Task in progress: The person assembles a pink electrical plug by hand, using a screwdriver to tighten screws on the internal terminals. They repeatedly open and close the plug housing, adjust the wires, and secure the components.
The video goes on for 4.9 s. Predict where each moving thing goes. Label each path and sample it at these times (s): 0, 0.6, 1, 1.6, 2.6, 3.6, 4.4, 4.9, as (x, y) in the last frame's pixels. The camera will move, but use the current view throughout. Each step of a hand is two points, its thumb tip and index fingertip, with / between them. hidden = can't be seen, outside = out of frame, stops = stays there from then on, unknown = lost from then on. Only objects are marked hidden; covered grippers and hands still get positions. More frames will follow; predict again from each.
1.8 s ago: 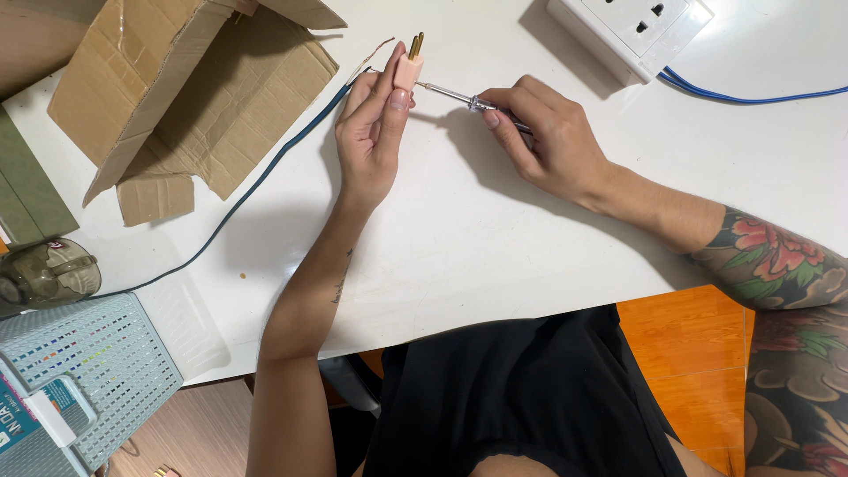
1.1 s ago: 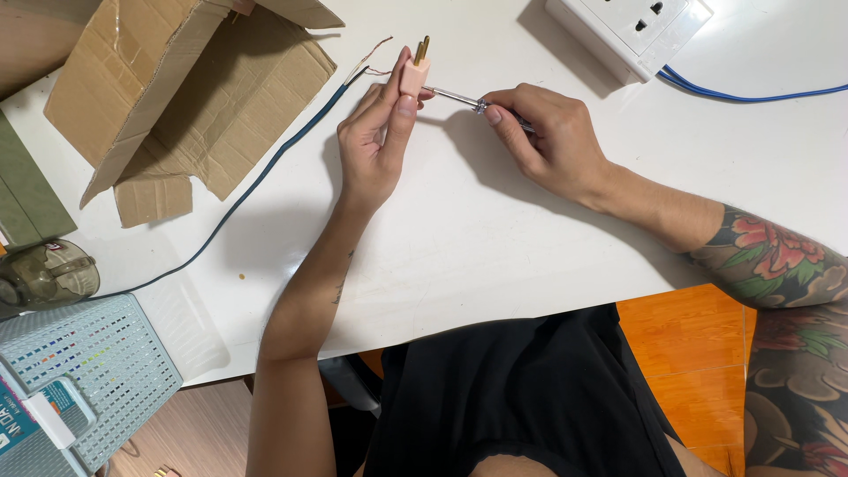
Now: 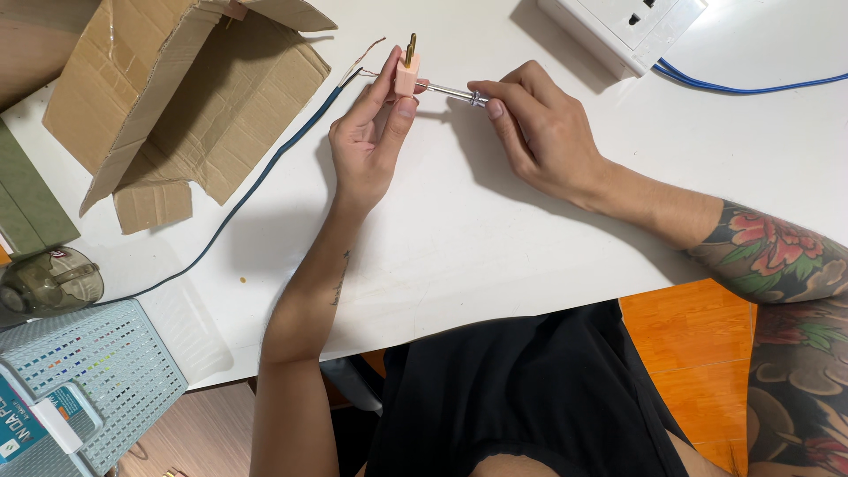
left hand: (410, 103)/(396, 54) (382, 91)/(395, 87) (390, 95)/(394, 90) (394, 97)/(394, 93) (403, 103)/(390, 90) (381, 93)/(381, 87) (391, 97)/(389, 83) (393, 96)/(390, 84)
right hand: (496, 103)/(475, 85) (490, 112)/(475, 90) (485, 117)/(474, 97) (488, 111)/(479, 92) (483, 115)/(474, 94) (487, 111)/(482, 63) (488, 115)/(476, 96) (487, 117)/(475, 102)

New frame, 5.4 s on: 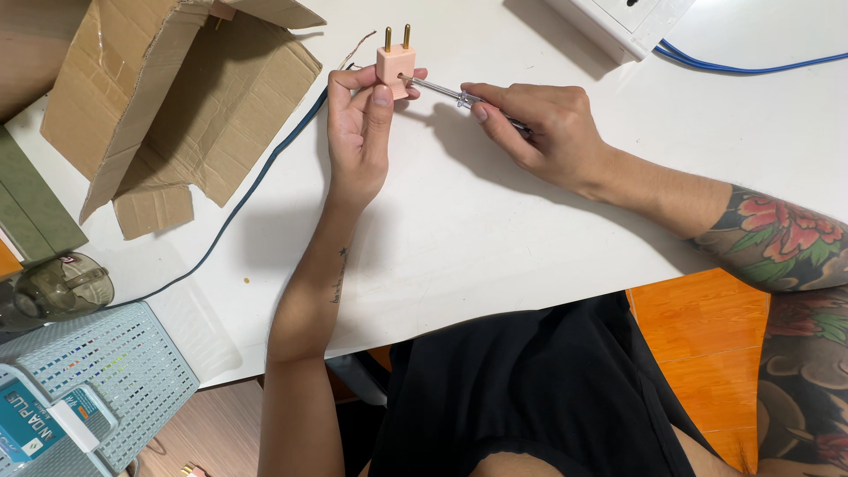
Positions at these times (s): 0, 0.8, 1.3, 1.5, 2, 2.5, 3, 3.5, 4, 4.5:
right hand: (482, 107)/(468, 90) (483, 100)/(470, 88) (482, 100)/(464, 79) (478, 109)/(470, 84) (476, 113)/(468, 90) (480, 107)/(468, 87) (489, 91)/(475, 95) (476, 107)/(473, 93) stops

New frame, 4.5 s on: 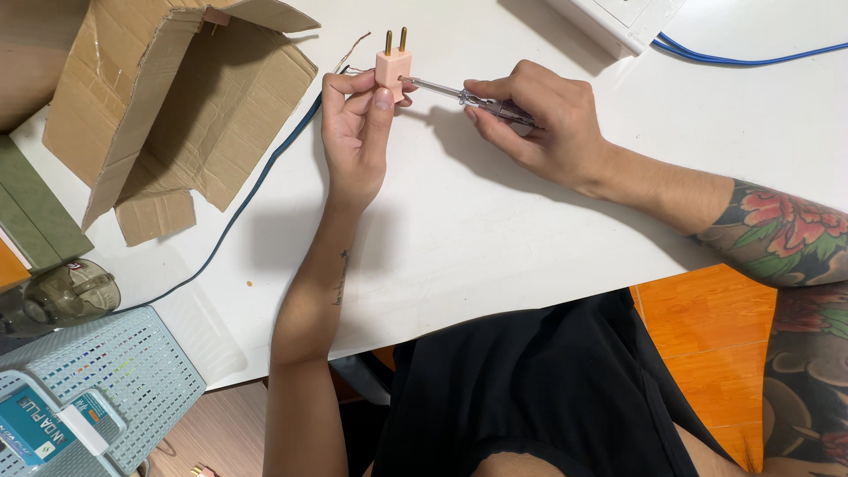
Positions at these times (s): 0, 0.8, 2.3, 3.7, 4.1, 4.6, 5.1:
pink plug body with brass pins: (394, 72) (391, 69) (425, 89) (419, 99) (430, 108) (436, 112) (440, 118)
clear-handled tester screwdriver: (469, 98) (468, 93) (518, 84) (505, 39) (505, 68) (502, 92) (499, 96)
left hand: (384, 96)/(376, 87) (388, 96)/(376, 91) (423, 110)/(403, 70) (431, 112)/(414, 84) (441, 119)/(428, 95) (440, 122)/(436, 99) (449, 123)/(440, 104)
right hand: (472, 108)/(472, 90) (472, 106)/(471, 92) (475, 94)/(468, 52) (509, 53)/(517, 50) (512, 77)/(533, 84) (508, 100)/(518, 63) (504, 98)/(524, 67)

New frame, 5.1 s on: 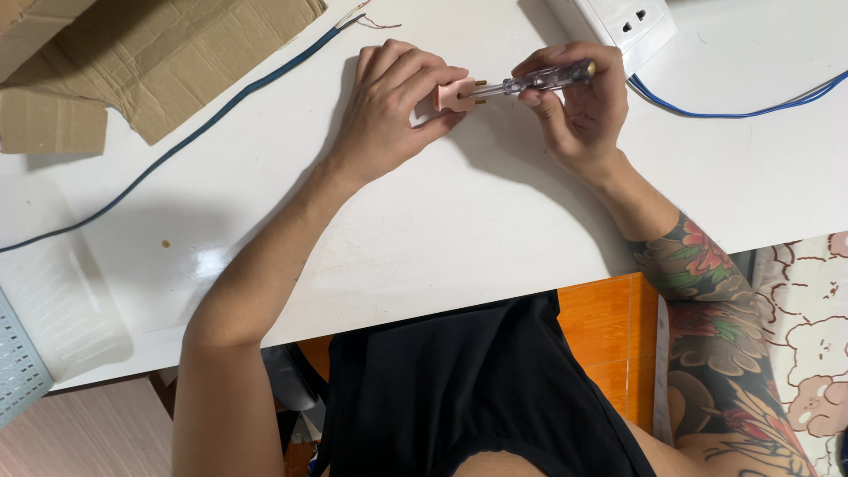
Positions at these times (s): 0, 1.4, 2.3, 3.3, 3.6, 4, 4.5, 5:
pink plug body with brass pins: (456, 95) (458, 99) (458, 100) (459, 97) (459, 97) (418, 42) (433, 60) (444, 72)
clear-handled tester screwdriver: (526, 83) (512, 93) (516, 89) (523, 86) (524, 84) (546, 24) (504, 35) (499, 37)
left hand: (461, 104)/(462, 81) (463, 107)/(461, 84) (469, 112)/(464, 86) (475, 105)/(466, 87) (476, 108)/(464, 86) (431, 57)/(417, 19) (449, 82)/(431, 39) (427, 79)/(453, 72)
right hand: (529, 87)/(557, 62) (553, 98)/(550, 58) (546, 105)/(555, 56) (551, 95)/(582, 35) (553, 91)/(571, 35) (580, 24)/(599, 13) (523, 50)/(533, 39) (524, 50)/(531, 35)

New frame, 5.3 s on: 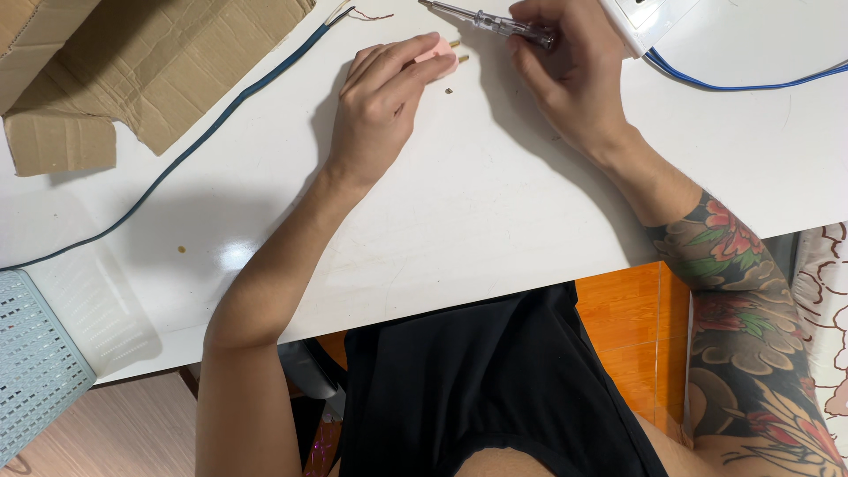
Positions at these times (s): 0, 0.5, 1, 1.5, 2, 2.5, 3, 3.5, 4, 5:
pink plug body with brass pins: (439, 58) (380, 17) (333, 5) (328, 1) (331, 1) (316, 0) (321, 0) (324, 4) stops
clear-handled tester screwdriver: (489, 21) (490, 26) (463, 80) (451, 42) (452, 38) (473, 58) (475, 48) (502, 47) (481, 65) (468, 73)
tiny metal nut: (448, 91) (448, 91) (448, 91) (448, 91) (448, 91) (448, 91) (436, 76) (423, 60) (401, 41) (401, 41)
left hand: (423, 60)/(450, 65) (372, 33)/(376, 25) (325, 22)/outside (321, 22)/outside (322, 21)/outside (305, 23)/outside (308, 23)/outside (310, 25)/outside stops
right hand: (520, 38)/(521, 17) (532, 32)/(513, 6) (505, 53)/(476, 58) (488, 40)/(466, 33) (490, 36)/(470, 25) (517, 41)/(496, 42) (531, 25)/(500, 31) (557, 35)/(520, 36) (514, 77)/(494, 41) (486, 95)/(484, 81)

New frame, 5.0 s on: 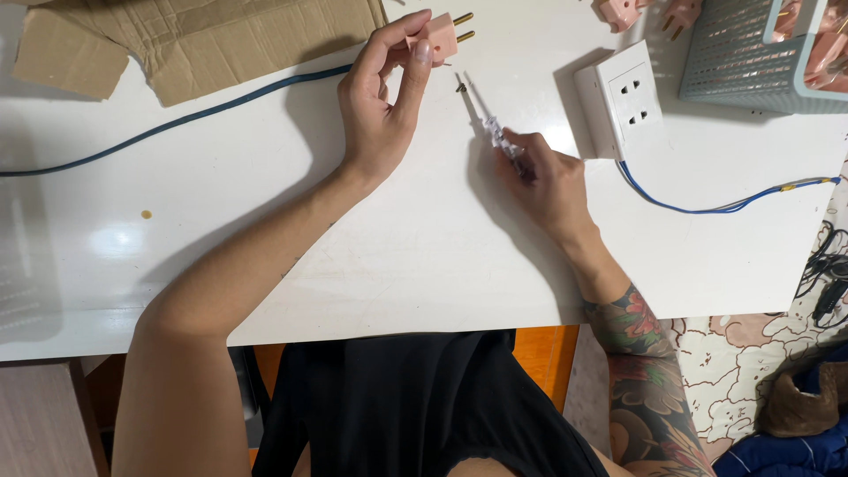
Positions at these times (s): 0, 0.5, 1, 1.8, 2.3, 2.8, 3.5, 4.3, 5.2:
pink plug body with brass pins: (436, 38) (446, 41) (496, 90) (502, 148) (497, 140) (460, 77) (474, 87) (471, 142) (471, 153)
pink plug cover: hidden hidden hidden (508, 152) (538, 128) (517, 110) (531, 91) stops
clear-handled tester screwdriver: (494, 130) (536, 90) (541, 93) (542, 93) (542, 93) (542, 93) (548, 76) (559, 81) (608, 82)
left hand: (422, 50)/(425, 23) (435, 55)/(437, 26) (479, 109)/(492, 100) (517, 167)/(518, 144) (505, 154)/(509, 130) (470, 94)/(455, 64) (481, 106)/(467, 82) (478, 151)/(494, 116) (481, 160)/(479, 140)
right hand: (504, 151)/(507, 140) (544, 103)/(549, 97) (544, 126)/(564, 95) (487, 168)/(508, 139) (565, 134)/(519, 131) (524, 129)/(525, 121) (545, 116)/(535, 96) (554, 111)/(557, 87) (613, 98)/(632, 90)

